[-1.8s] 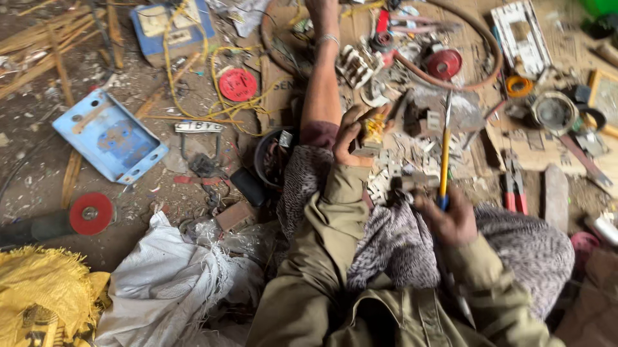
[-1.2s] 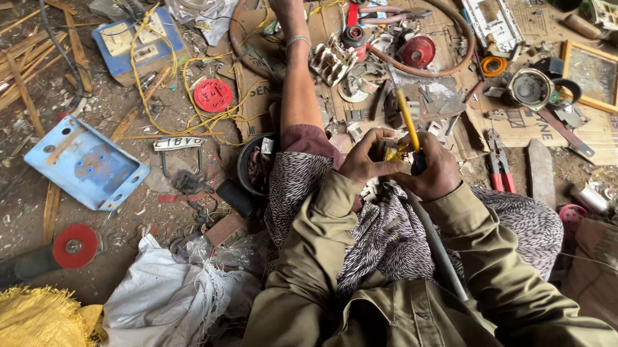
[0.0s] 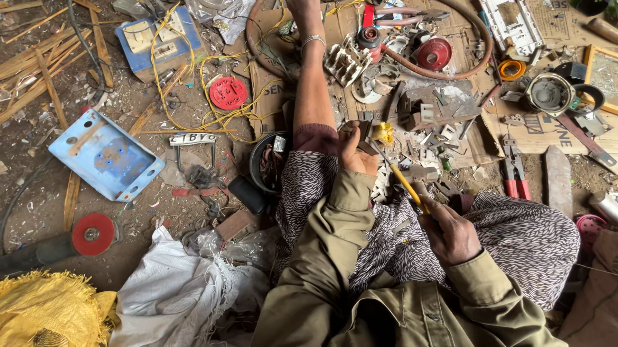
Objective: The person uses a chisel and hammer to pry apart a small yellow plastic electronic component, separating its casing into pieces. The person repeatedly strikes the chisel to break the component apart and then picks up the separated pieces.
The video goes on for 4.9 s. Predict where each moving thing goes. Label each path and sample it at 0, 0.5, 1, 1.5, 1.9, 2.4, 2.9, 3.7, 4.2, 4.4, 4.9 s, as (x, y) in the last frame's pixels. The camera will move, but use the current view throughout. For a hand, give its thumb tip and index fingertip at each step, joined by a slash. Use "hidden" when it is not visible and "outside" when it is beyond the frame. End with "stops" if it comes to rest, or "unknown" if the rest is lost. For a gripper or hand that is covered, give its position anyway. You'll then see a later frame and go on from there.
small transformer with yellow plastic bobbin: (377, 136) (380, 135) (390, 145) (385, 147) (392, 165) (396, 173) (405, 166) (387, 148) (394, 157) (384, 147) (378, 143)
yellow and blue screwdriver (chisel): (407, 186) (408, 184) (404, 183) (421, 174) (420, 154) (382, 165) (406, 147) (437, 181) (441, 183) (437, 182) (412, 193)
left hand: (356, 129)/(353, 121) (366, 137)/(365, 123) (387, 147)/(387, 147) (372, 129)/(378, 133) (376, 124)/(400, 143) (374, 128)/(396, 149) (391, 138)/(409, 155) (363, 123)/(386, 140) (378, 131)/(388, 144) (367, 128)/(374, 137) (363, 133)/(364, 132)
right hand: (420, 219)/(421, 194) (427, 220)/(429, 198) (410, 210)/(413, 191) (437, 215)/(435, 191) (407, 190)/(418, 145) (402, 187)/(403, 160) (412, 185)/(432, 152) (470, 210)/(460, 182) (477, 196)/(458, 177) (469, 203)/(454, 184) (433, 223)/(427, 210)

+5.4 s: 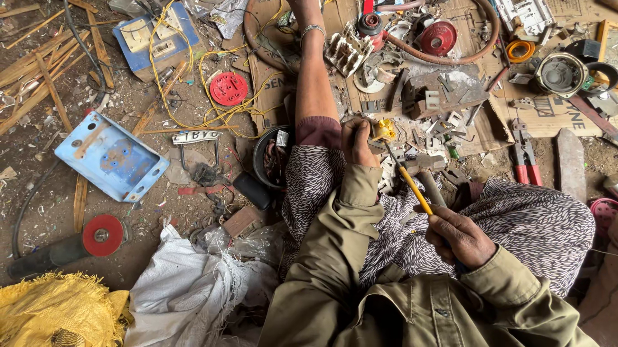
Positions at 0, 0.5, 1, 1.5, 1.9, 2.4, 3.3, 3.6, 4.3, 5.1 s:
small transformer with yellow plastic bobbin: (381, 132) (378, 122) (387, 131) (379, 145) (380, 152) (387, 152) (373, 149) (368, 149) (387, 151) (386, 146)
yellow and blue screwdriver (chisel): (414, 189) (403, 181) (404, 169) (412, 200) (447, 181) (447, 180) (444, 183) (432, 180) (397, 125) (401, 111)
left hand: (364, 123)/(364, 123) (370, 130)/(363, 118) (362, 127)/(378, 122) (364, 133)/(379, 124) (374, 130)/(386, 130) (397, 135)/(399, 136) (361, 122)/(372, 125) (355, 126)/(372, 128) (383, 144)/(384, 128) (385, 132)/(381, 127)
right hand: (436, 216)/(418, 210) (415, 212)/(402, 205) (413, 198)/(417, 182) (433, 235)/(426, 217) (486, 229)/(475, 191) (489, 203)/(465, 180) (473, 221)/(464, 188) (465, 219)/(456, 190) (386, 176)/(413, 140) (388, 166)/(409, 137)

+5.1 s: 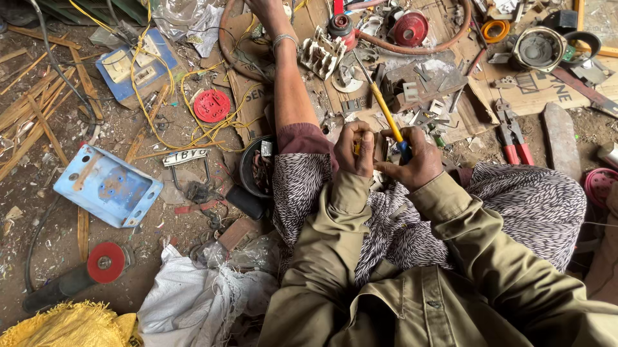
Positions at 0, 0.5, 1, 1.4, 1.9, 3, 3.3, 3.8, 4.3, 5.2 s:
small transformer with yellow plastic bobbin: (373, 147) (374, 147) (388, 154) (378, 131) (372, 134) (372, 127) (371, 128) (363, 126) (360, 129) (390, 167)
yellow and blue screwdriver (chisel): (385, 111) (376, 115) (400, 88) (410, 129) (416, 157) (414, 170) (417, 172) (406, 168) (408, 169) (387, 154)
left hand: (368, 134)/(367, 129) (366, 131)/(365, 125) (383, 130)/(390, 132) (372, 138)/(367, 119) (342, 128)/(368, 123) (365, 129)/(361, 120) (366, 129)/(362, 120) (361, 131)/(353, 119) (347, 127)/(348, 125) (370, 135)/(380, 153)
right hand: (378, 167)/(396, 136) (378, 168)/(398, 130) (392, 137)/(408, 121) (415, 160)/(414, 157) (412, 179)/(412, 167) (436, 202)/(435, 180) (448, 211)/(441, 179) (434, 198)/(434, 185) (434, 196)/(438, 182) (396, 185)/(409, 152)

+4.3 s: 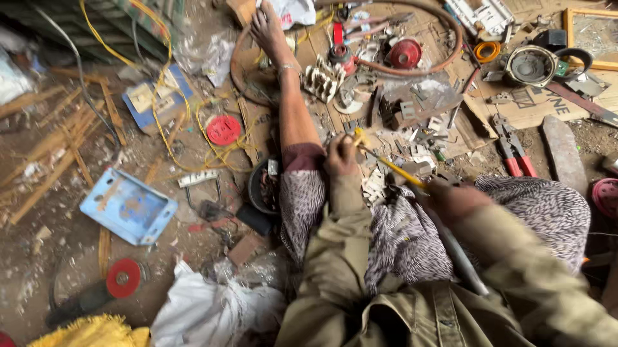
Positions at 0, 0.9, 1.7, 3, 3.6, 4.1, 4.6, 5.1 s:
small transformer with yellow plastic bobbin: (357, 140) (387, 174) (364, 162) (381, 164) (344, 156) (378, 163) (388, 153) (371, 144)
yellow and blue screwdriver (chisel): (404, 174) (382, 161) (362, 137) (403, 153) (438, 143) (382, 132) (424, 106) (387, 175)
left hand: (345, 138)/(346, 136) (368, 145)/(379, 162) (343, 136)/(369, 144) (357, 140)/(375, 153) (322, 134)/(349, 145) (359, 137)/(375, 149) (369, 141)/(388, 151) (363, 144)/(368, 136)
right hand: (429, 199)/(433, 186) (392, 190)/(403, 158) (374, 180)/(387, 146) (393, 187)/(415, 156) (417, 181)/(436, 146) (380, 181)/(398, 146) (392, 168)/(408, 138) (402, 180)/(406, 161)

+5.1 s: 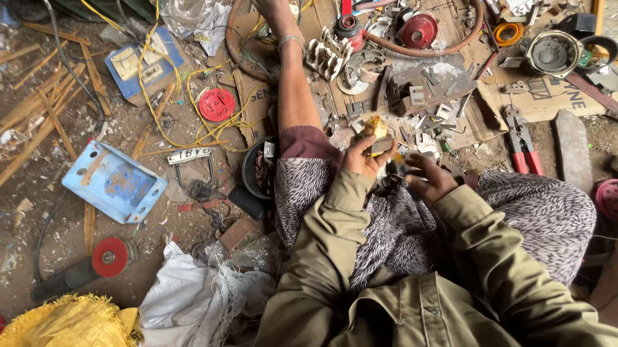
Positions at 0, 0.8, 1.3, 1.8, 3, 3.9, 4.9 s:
small transformer with yellow plastic bobbin: (379, 138) (411, 88) (426, 87) (413, 104) (429, 94) (407, 99) (431, 86)
yellow and blue screwdriver (chisel): (394, 172) (390, 195) stops
hammer with metal handle: (436, 220) (487, 141) (595, 13) (533, 8) (568, 29) (608, 39) outside
left hand: (371, 138)/(376, 129) (422, 98)/(407, 76) (436, 101)/(419, 85) (427, 112)/(418, 97) (420, 123)/(427, 90) (406, 113)/(404, 82) (421, 97)/(432, 74)
right hand: (409, 178)/(415, 157) (445, 204)/(437, 193) (500, 146)/(501, 135) (447, 133)/(468, 117) (466, 140)/(473, 136) (457, 143)/(465, 135) (463, 139)/(468, 134)

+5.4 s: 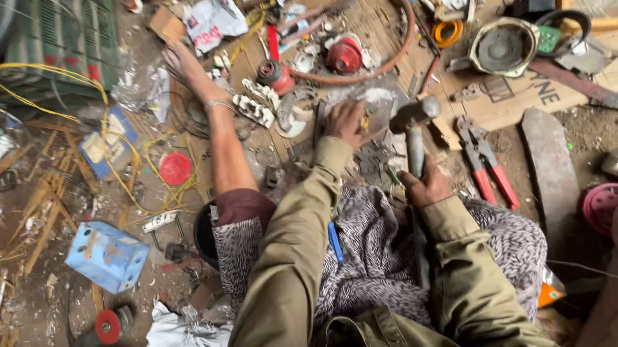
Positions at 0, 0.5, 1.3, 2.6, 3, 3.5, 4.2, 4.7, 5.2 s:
small transformer with yellow plastic bobbin: (363, 122) (366, 123) (360, 115) (363, 126) (355, 133) (353, 133) (361, 127) (353, 123) (359, 121)
hammer with metal handle: (416, 162) (400, 146) (423, 157) (418, 158) (419, 158) (412, 162) (394, 156) (424, 160) (413, 160)
left hand: (365, 128)/(365, 97) (359, 132)/(355, 102) (372, 119)/(352, 95) (367, 133)/(357, 124) (360, 144)/(346, 134) (358, 142)/(346, 131) (367, 141)/(349, 113) (361, 135)/(340, 105) (367, 145)/(348, 108)
right hand: (404, 173)/(416, 160) (382, 159)/(404, 136) (407, 163)/(420, 162) (402, 165)/(419, 145) (402, 163)/(415, 152) (397, 168)/(410, 155) (381, 170)/(397, 164) (407, 161)/(423, 162) (397, 166)/(412, 158)

